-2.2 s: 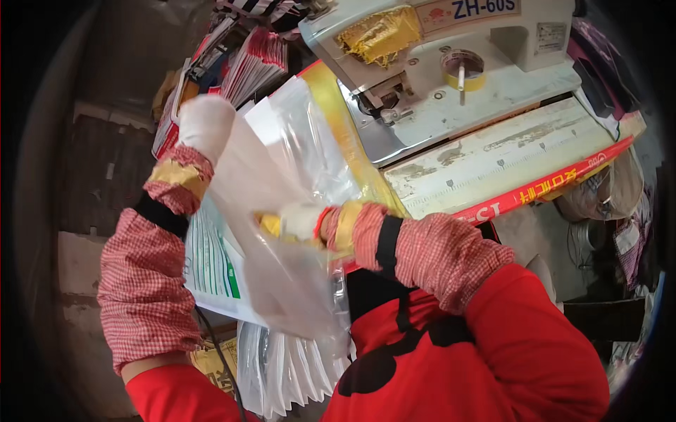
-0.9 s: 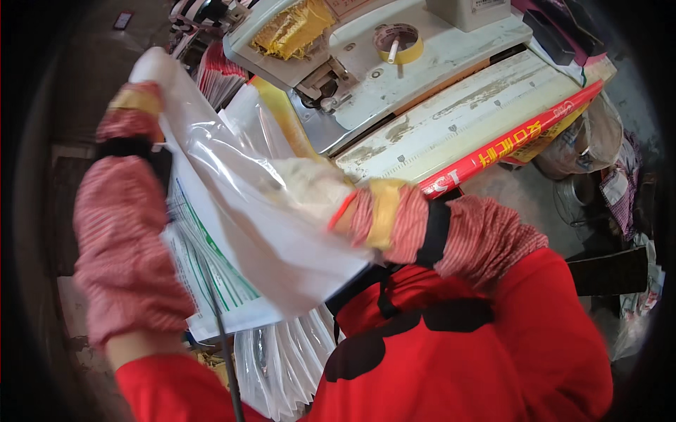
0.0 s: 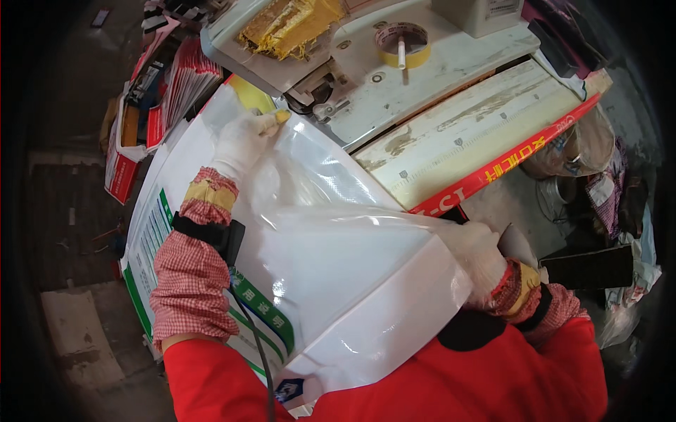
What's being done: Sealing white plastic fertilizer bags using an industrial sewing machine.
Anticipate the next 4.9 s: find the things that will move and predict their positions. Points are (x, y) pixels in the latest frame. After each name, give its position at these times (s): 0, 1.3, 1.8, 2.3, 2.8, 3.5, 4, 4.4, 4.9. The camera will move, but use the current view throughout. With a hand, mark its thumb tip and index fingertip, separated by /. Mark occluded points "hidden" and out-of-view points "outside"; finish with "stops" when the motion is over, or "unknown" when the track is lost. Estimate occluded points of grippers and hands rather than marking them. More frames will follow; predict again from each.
white fertilizer bag with green and blue print: (317, 280) (239, 188) (240, 185) (254, 191) (239, 214) (223, 200) (207, 151) (206, 176) (223, 193)
left hand: (278, 123)/(278, 121) (242, 322)/(256, 317) (304, 326)/(255, 305) (375, 329)/(358, 306) (362, 333)/(357, 329) (364, 332)/(364, 326) (292, 265)/(276, 272) (356, 336)/(354, 334) (391, 338)/(386, 327)
right hand: (420, 275)/(416, 240) (307, 156)/(299, 155) (314, 155)/(308, 151) (308, 255)/(300, 244) (334, 176)/(334, 161) (332, 243)/(324, 222) (308, 184)/(310, 179) (306, 165)/(297, 183) (305, 136)/(296, 155)

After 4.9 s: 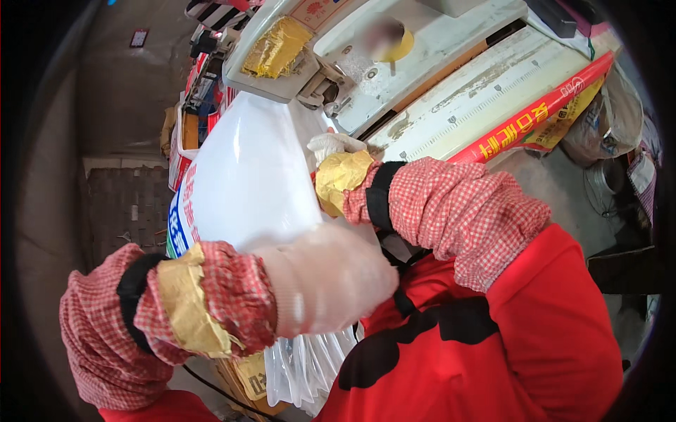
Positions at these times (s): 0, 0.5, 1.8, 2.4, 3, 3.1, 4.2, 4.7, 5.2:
white fertilizer bag with green and blue print: (248, 174) (246, 196) (185, 178) (207, 209) (232, 252) (233, 251) (212, 312) (241, 360) (291, 343)
left hand: (361, 291)/(357, 279) (283, 161)/(295, 151) (172, 226)/(160, 214) (243, 242)/(244, 232) (320, 309)/(306, 294) (332, 307)/(317, 294) (240, 350)/(234, 338) (297, 392)/(295, 389) (364, 362)/(372, 363)
right hand: (324, 131)/(315, 147) (334, 173)/(341, 173) (305, 136)/(300, 130) (315, 166)/(296, 152) (302, 178)/(302, 172) (300, 177)/(301, 172) (278, 173)/(274, 173) (269, 298)/(264, 292) (320, 273)/(319, 272)

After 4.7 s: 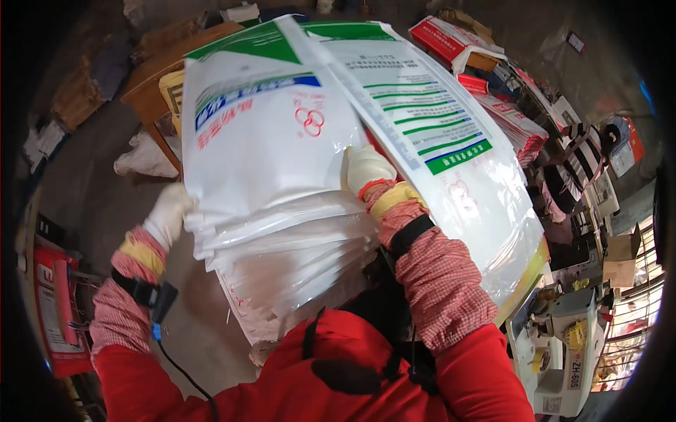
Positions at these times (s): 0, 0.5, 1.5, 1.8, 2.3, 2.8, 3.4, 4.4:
white fertilizer bag with green and blue print: (264, 111) (277, 187) (291, 202) (287, 198) (284, 198) (286, 196) (295, 186) (336, 189)
white fertilizer bag with green and blue print: (433, 127) (433, 127) (433, 127) (433, 127) (433, 127) (433, 127) (433, 127) (458, 162)
left hand: (199, 202)/(202, 197) (246, 281)/(244, 289) (249, 277)/(243, 280) (248, 281)/(240, 282) (250, 280)/(240, 280) (246, 281)/(237, 281) (245, 255)/(239, 224) (490, 257)/(491, 254)
right hand: (357, 174)/(359, 161) (367, 233)/(364, 227) (372, 215)/(373, 213) (376, 239)/(373, 247) (367, 235)/(356, 240) (317, 270)/(320, 266) (370, 303)/(363, 292) (539, 285)/(530, 278)

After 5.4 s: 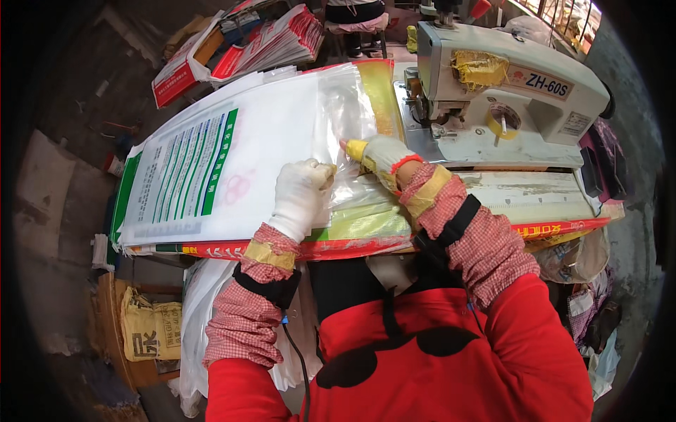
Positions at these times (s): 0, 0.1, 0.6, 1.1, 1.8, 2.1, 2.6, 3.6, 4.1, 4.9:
white fertilizer bag with green and blue print: (222, 164) (223, 166) (233, 171) (231, 161) (224, 211) (221, 220) (236, 242) (264, 196) (274, 205) (291, 237)
left hand: (325, 180)/(325, 173) (330, 178)/(326, 171) (236, 136)/(238, 144) (245, 155)/(240, 157) (287, 333)/(291, 322) (301, 378)/(300, 376) (329, 138)/(362, 108) (322, 9)/(320, 6) (339, 26)/(320, 26) (363, 63)/(360, 62)
right hand: (345, 142)/(359, 166) (336, 146)/(349, 161) (321, 152)/(342, 163) (315, 154)/(325, 143) (323, 152)/(320, 156) (310, 123)/(292, 140) (251, 223)/(245, 196) (313, 228)/(316, 209) (406, 172)/(413, 150) (355, 200)/(356, 185)

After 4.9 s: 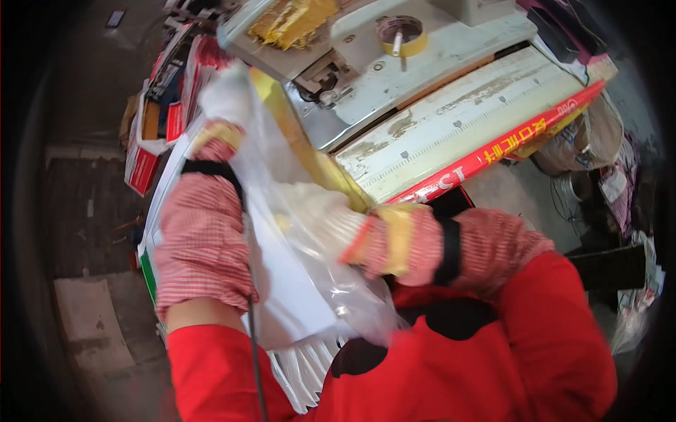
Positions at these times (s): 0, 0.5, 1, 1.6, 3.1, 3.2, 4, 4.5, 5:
white fertilizer bag with green and blue print: (280, 258) (327, 245) (323, 250) (284, 179) (250, 181) (246, 188) (241, 201) (218, 161) (248, 182)
left hand: (237, 80)/(235, 80) (292, 96)/(294, 93) (298, 117)/(304, 108) (243, 56)/(243, 49) (265, 348)/(237, 335) (329, 352)/(321, 350) (372, 326)/(374, 319) (305, 273)/(301, 267) (395, 311)/(389, 306)
right hand: (280, 223)/(277, 206) (410, 239)/(400, 195) (423, 258)/(406, 225) (318, 152)/(317, 139) (302, 135)/(299, 138) (303, 174)/(299, 173) (338, 150)/(340, 130) (308, 162)/(303, 152) (339, 156)/(337, 151)

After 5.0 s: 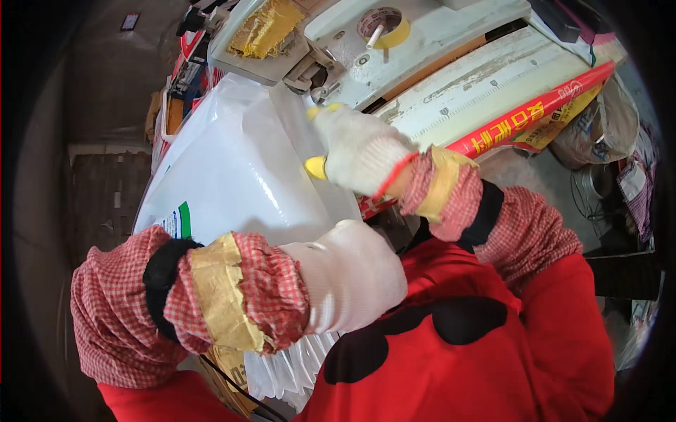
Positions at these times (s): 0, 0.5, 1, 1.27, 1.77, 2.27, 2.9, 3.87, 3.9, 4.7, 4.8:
white fertilizer bag with green and blue print: (238, 174) (232, 175) (234, 167) (234, 140) (222, 129) (213, 137) (161, 149) (213, 213) (215, 219) (220, 251) (221, 250)
left hand: (363, 295)/(358, 289) (304, 311)/(298, 307) (302, 299)/(284, 295) (323, 240)/(329, 232) (281, 240)/(270, 231) (304, 127)/(304, 126) (142, 241)/(104, 236) (221, 273)/(222, 269) (222, 279)/(223, 276) (293, 323)/(307, 316) (285, 315)/(293, 304)
right hand: (325, 148)/(326, 143) (324, 113)/(296, 134) (320, 119)/(295, 132) (317, 106)/(292, 117) (321, 143)/(324, 143) (308, 127)/(302, 123) (272, 169)/(272, 161) (325, 234)/(328, 227) (331, 263)/(333, 257) (258, 135)/(262, 104) (250, 147)/(265, 121)

